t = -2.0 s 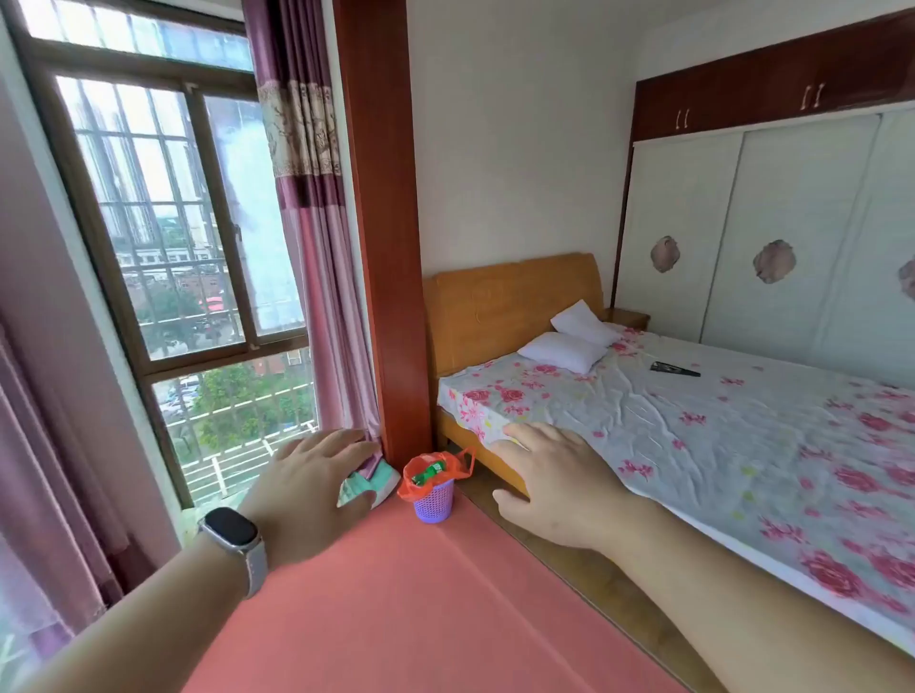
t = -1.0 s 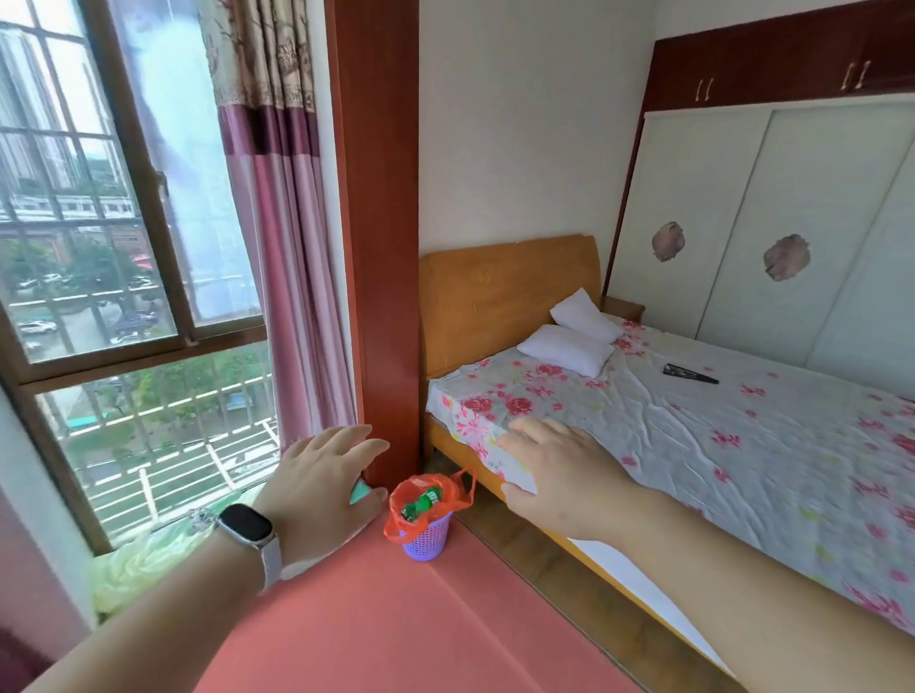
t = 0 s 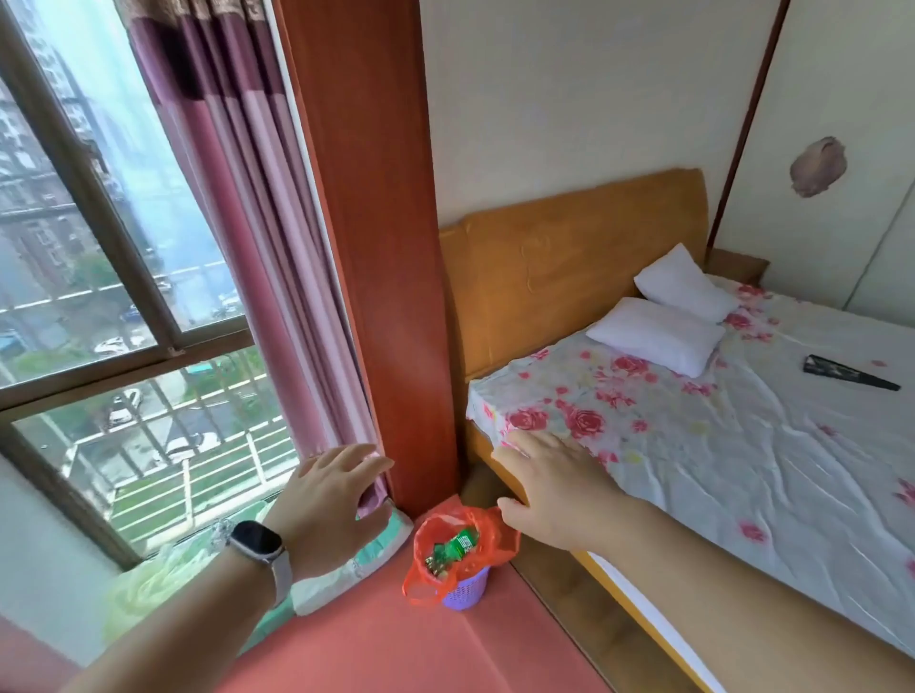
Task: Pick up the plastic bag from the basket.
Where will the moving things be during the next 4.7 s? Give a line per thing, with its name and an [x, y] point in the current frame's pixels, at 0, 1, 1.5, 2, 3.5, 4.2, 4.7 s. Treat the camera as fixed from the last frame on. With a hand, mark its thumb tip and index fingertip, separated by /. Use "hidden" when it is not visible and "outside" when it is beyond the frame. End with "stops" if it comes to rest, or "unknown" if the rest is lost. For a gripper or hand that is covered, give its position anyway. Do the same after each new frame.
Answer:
orange plastic bag with trash: [457, 549] [457, 549] [457, 549] [457, 549] [456, 524] [460, 532] [454, 510]
left hand: [391, 505]/[394, 458] [397, 404]/[399, 392] [430, 498]/[429, 496] [439, 593]/[438, 581] [431, 531]/[427, 535] [422, 511]/[421, 512] [440, 503]/[440, 502]
right hand: [500, 494]/[495, 450] [444, 391]/[450, 384] [474, 485]/[476, 478] [508, 548]/[495, 534] [477, 529]/[483, 530] [507, 546]/[506, 542] [469, 493]/[467, 492]

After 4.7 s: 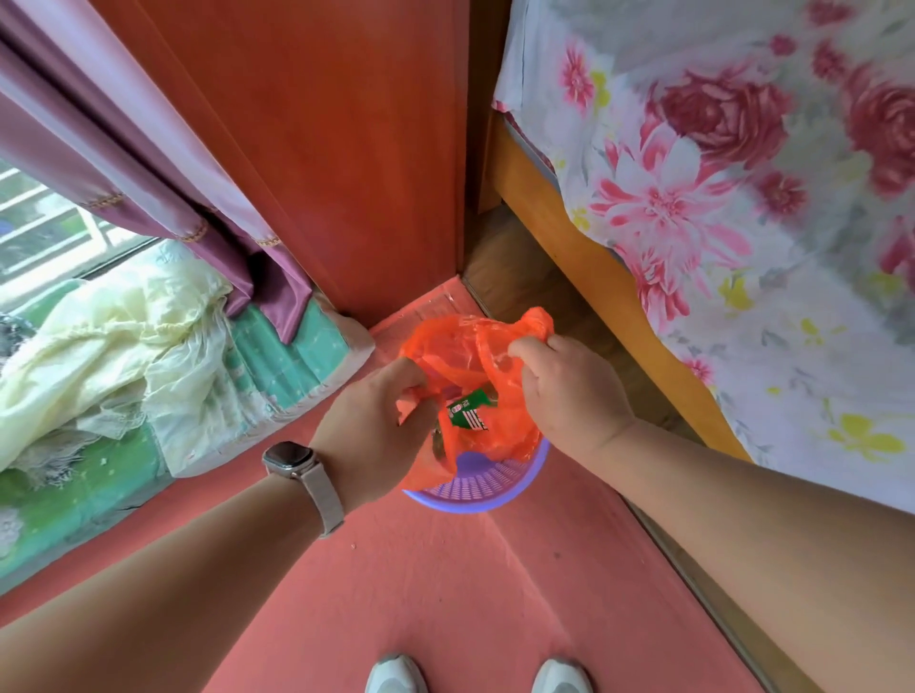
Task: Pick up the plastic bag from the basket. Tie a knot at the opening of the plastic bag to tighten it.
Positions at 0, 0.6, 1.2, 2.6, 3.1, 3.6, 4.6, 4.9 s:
orange plastic bag with trash: [469, 389] [464, 363] [524, 176] [630, 192] outside hidden hidden hidden
purple plastic basket: [475, 469] [462, 455] [484, 409] [525, 410] [539, 422] [512, 427] [514, 547] [514, 547]
left hand: [431, 398]/[431, 395] [441, 297]/[418, 289] outside outside unknown
right hand: [522, 359]/[512, 350] [499, 237]/[487, 234] outside [616, 379]/[624, 397] [509, 486]/[526, 443] [536, 464]/[549, 415] unknown

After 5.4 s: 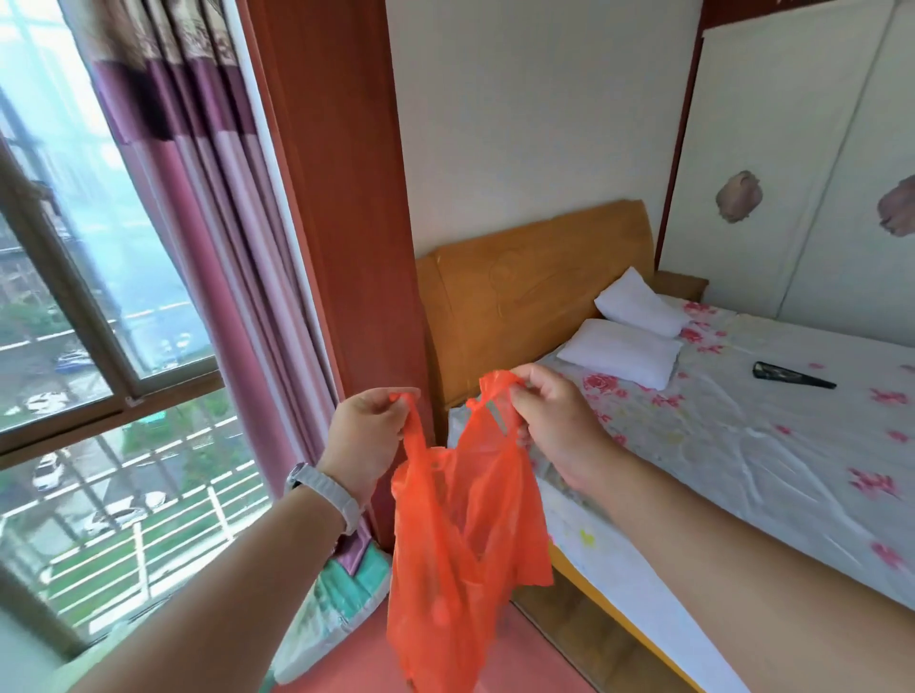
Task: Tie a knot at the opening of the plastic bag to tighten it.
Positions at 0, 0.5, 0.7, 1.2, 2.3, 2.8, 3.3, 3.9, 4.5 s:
orange plastic bag with trash: [462, 536] outside outside outside outside outside outside outside outside
left hand: [399, 401]/[421, 396] [415, 443]/[437, 477] [403, 498]/[394, 543] [284, 543]/outside [268, 596]/[236, 619] [241, 638]/[268, 638] [288, 586]/[278, 618] [214, 584]/[198, 637] [223, 585]/[225, 615]
right hand: [507, 387]/[490, 394] [499, 468]/[499, 499] [461, 478]/[461, 503] [303, 539]/[314, 586] [261, 613]/[226, 599] [282, 568]/[256, 597] [321, 449]/[299, 457] [248, 586]/[228, 597] [232, 645]/[213, 660]

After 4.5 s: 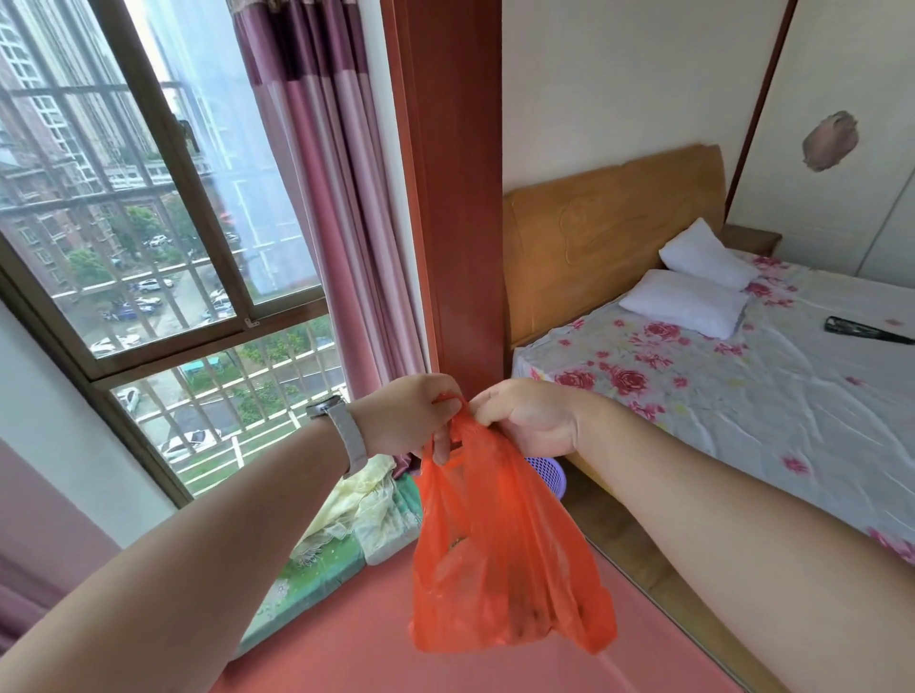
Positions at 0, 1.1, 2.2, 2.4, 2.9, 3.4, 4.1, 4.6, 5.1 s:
orange plastic bag with trash: [500, 550] [455, 541] [494, 541] [522, 548] [543, 544] [513, 538] [508, 547] [524, 562] [529, 587]
left hand: [454, 402]/[457, 421] [452, 385]/[461, 414] [459, 419]/[459, 435] [448, 416]/[457, 433] [477, 383]/[490, 395] [413, 481]/[410, 502] [438, 424]/[447, 421] [554, 383]/[557, 393] [550, 409]/[545, 433]
right hand: [470, 435]/[448, 450] [458, 424]/[450, 432] [513, 385]/[526, 395] [535, 395]/[543, 403] [558, 400]/[568, 417] [673, 327]/[685, 334] [582, 357]/[590, 368] [559, 346]/[559, 368] [543, 351]/[542, 376]

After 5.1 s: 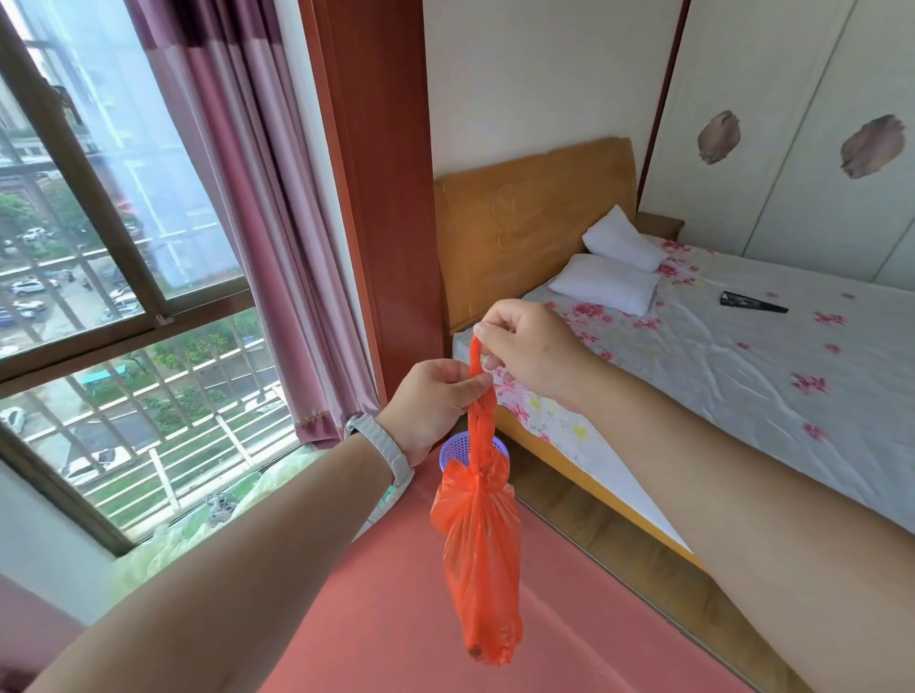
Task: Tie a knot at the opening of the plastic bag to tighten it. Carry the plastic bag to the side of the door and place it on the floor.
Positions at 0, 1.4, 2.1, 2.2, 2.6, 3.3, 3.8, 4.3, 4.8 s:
orange plastic bag with trash: [479, 543] [493, 587] outside outside hidden hidden hidden hidden hidden
left hand: [490, 377]/[487, 399] [511, 409]/[509, 428] outside outside unknown
right hand: [481, 321]/[481, 345] [557, 471]/[552, 489] outside outside outside unknown

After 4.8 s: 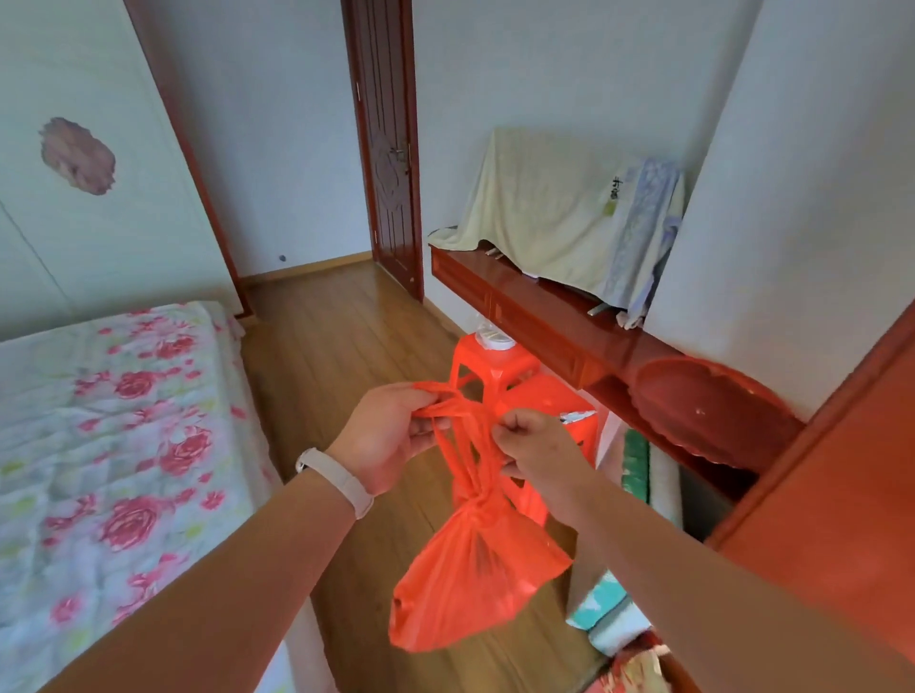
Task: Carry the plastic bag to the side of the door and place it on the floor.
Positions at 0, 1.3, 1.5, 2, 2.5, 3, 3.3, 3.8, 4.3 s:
orange plastic bag with trash: [476, 564] [402, 260] [386, 242] [342, 213] [340, 200] [347, 173] [344, 168] [345, 168] [370, 179]
left hand: [433, 399]/[457, 397] [364, 212]/[375, 205] [358, 198]/[367, 193] [332, 174]/[338, 168] [336, 168]/[341, 167] [340, 151]/[345, 148] [349, 145]/[352, 141] [356, 147]/[359, 146] [379, 166]/[381, 164]
right hand: [494, 430]/[497, 443] [394, 224]/[394, 227] [386, 211]/[385, 211] [355, 189]/[352, 191] [349, 182]/[347, 184] [353, 165]/[351, 165] [357, 158]/[353, 155] [365, 161]/[360, 159] [384, 181]/[380, 177]

